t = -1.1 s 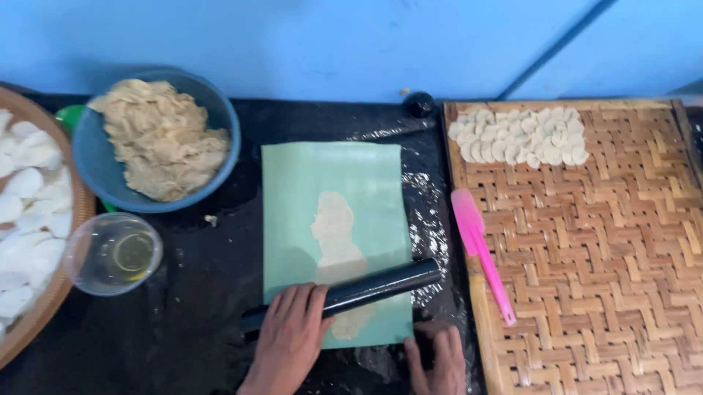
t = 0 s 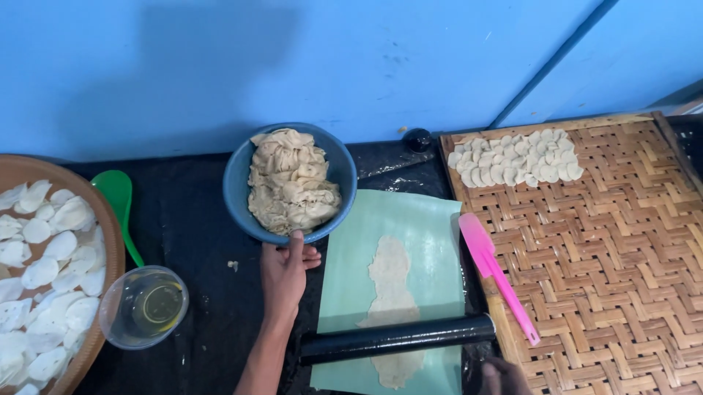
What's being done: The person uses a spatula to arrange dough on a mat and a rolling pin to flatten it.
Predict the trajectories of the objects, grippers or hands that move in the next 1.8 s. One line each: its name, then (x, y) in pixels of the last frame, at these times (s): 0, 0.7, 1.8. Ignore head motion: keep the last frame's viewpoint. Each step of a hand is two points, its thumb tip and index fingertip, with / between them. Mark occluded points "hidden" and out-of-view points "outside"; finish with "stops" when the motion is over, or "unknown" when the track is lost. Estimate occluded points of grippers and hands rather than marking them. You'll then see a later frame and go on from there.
pink spatula: (494, 272) (540, 224) (324, 185)
left hand: (299, 233)/(298, 231) (222, 172)/(209, 172) (217, 166)/(231, 177)
right hand: (488, 365)/(492, 361) (542, 284)/(553, 275) (358, 192)/(351, 171)

